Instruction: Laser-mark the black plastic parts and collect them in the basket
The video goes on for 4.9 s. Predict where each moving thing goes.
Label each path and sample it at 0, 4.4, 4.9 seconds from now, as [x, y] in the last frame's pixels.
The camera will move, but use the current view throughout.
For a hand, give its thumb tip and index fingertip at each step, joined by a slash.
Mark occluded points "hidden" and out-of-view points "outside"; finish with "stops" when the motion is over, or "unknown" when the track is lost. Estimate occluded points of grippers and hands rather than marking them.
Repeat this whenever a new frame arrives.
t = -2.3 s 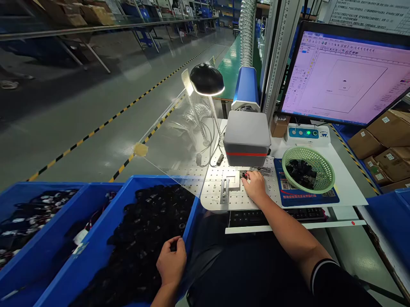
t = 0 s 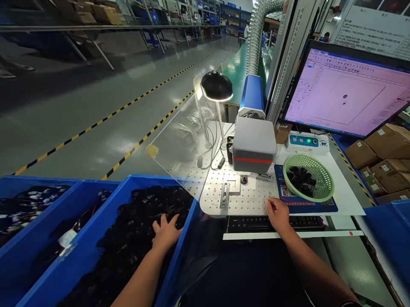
green plastic basket: [308, 177] outside [327, 193]
left hand: [185, 224]/[179, 216] [190, 234]/[182, 236] unknown
right hand: [269, 202]/[266, 201] outside [360, 216]/[355, 225]

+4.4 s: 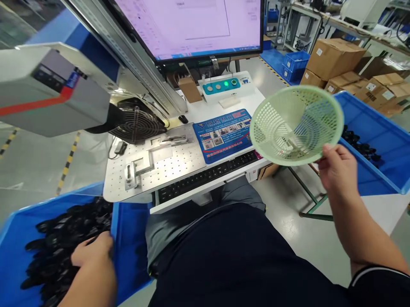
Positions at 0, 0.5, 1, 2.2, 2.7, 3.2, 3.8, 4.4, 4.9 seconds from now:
green plastic basket: [296, 125] [237, 128] [225, 127] stops
black plastic part: hidden hidden hidden [136, 157] [140, 154] [142, 154] [143, 155] [142, 154] [128, 154]
handful of black plastic parts: hidden hidden [65, 255] [61, 252] [66, 259] [66, 258] [67, 257] [67, 257] [74, 253]
right hand: [323, 146]/[326, 154] [252, 131]/[258, 143] [197, 165]/[206, 168] [144, 156]/[148, 159] [150, 157]/[152, 153] [150, 158]/[151, 154] [151, 158]/[151, 153] [151, 158]/[151, 152] [166, 197]/[157, 196]

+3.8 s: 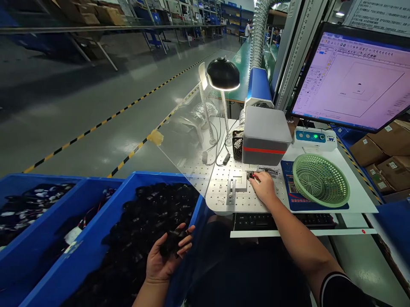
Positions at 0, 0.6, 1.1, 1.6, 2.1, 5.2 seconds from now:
black plastic part: [251, 176] [251, 175] [316, 176] stops
handful of black plastic parts: [172, 243] [172, 242] [175, 240] [175, 240] [171, 233] hidden
left hand: [170, 234]/[182, 225] [170, 234]/[182, 225] [175, 234]/[186, 224] [175, 232]/[184, 223] [169, 225]/[178, 218] unknown
right hand: [251, 179]/[251, 174] [251, 179]/[252, 173] [267, 231]/[260, 226] [270, 225]/[265, 220] [272, 189]/[270, 187] unknown

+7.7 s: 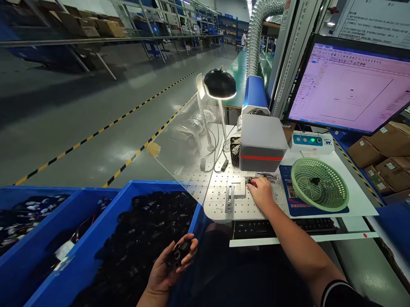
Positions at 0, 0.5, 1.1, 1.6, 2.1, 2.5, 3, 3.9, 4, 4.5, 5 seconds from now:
black plastic part: [250, 182] [250, 181] [250, 182] [249, 181] [249, 181] [249, 181] [249, 181] [249, 182] [254, 183] [323, 196] [323, 196]
handful of black plastic parts: [179, 252] [180, 252] [179, 252] [181, 253] [182, 252] [182, 252] [182, 250] [200, 254] [202, 254] [214, 257] [222, 263]
left hand: [177, 241]/[190, 237] [177, 241]/[191, 236] [177, 241]/[191, 236] [179, 242]/[194, 234] [175, 239]/[190, 239] [171, 248]/[188, 240] [173, 242]/[188, 238] unknown
right hand: [249, 184]/[250, 184] [248, 184]/[250, 185] [248, 187]/[251, 185] [268, 237]/[260, 234] [270, 215]/[266, 213] [266, 194]/[263, 194] [266, 194]/[263, 195] [250, 182]/[248, 183] [256, 182]/[255, 183] [270, 211]/[270, 204] [232, 258]/[228, 255]

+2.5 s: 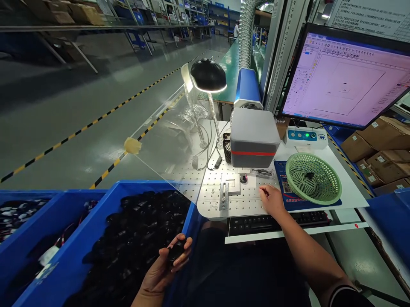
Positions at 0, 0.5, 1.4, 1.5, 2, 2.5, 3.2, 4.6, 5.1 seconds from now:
black plastic part: [243, 178] [243, 178] [244, 179] [250, 179] [318, 189] stops
black plastic part: hidden hidden hidden hidden hidden [220, 250] [246, 185] [244, 178] [243, 178]
black plastic part: hidden hidden hidden hidden hidden hidden [174, 247] [167, 252] [162, 251]
handful of black plastic parts: [176, 252] [175, 250] [194, 253] [196, 253] [208, 255] [216, 260] hidden hidden hidden
right hand: [261, 190]/[258, 190] [261, 190]/[258, 191] [244, 179]/[243, 180] [250, 178]/[250, 180] [265, 207]/[264, 200] [227, 255]/[222, 253] [246, 186]/[245, 186] [245, 181]/[245, 179] [254, 199]/[252, 196]

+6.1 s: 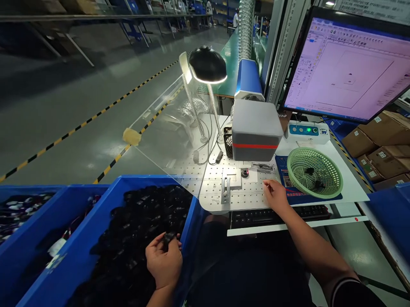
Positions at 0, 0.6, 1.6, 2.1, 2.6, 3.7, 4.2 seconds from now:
black plastic part: [245, 172] [245, 172] [259, 169] [320, 176] stops
black plastic part: [168, 240] [170, 236] hidden hidden [223, 238] [245, 174] [245, 174]
right hand: [266, 187]/[262, 185] [264, 183]/[260, 183] [260, 170]/[260, 167] [241, 217]/[240, 197] [221, 240]/[222, 234] [245, 174]/[245, 175] [245, 177]/[244, 170]

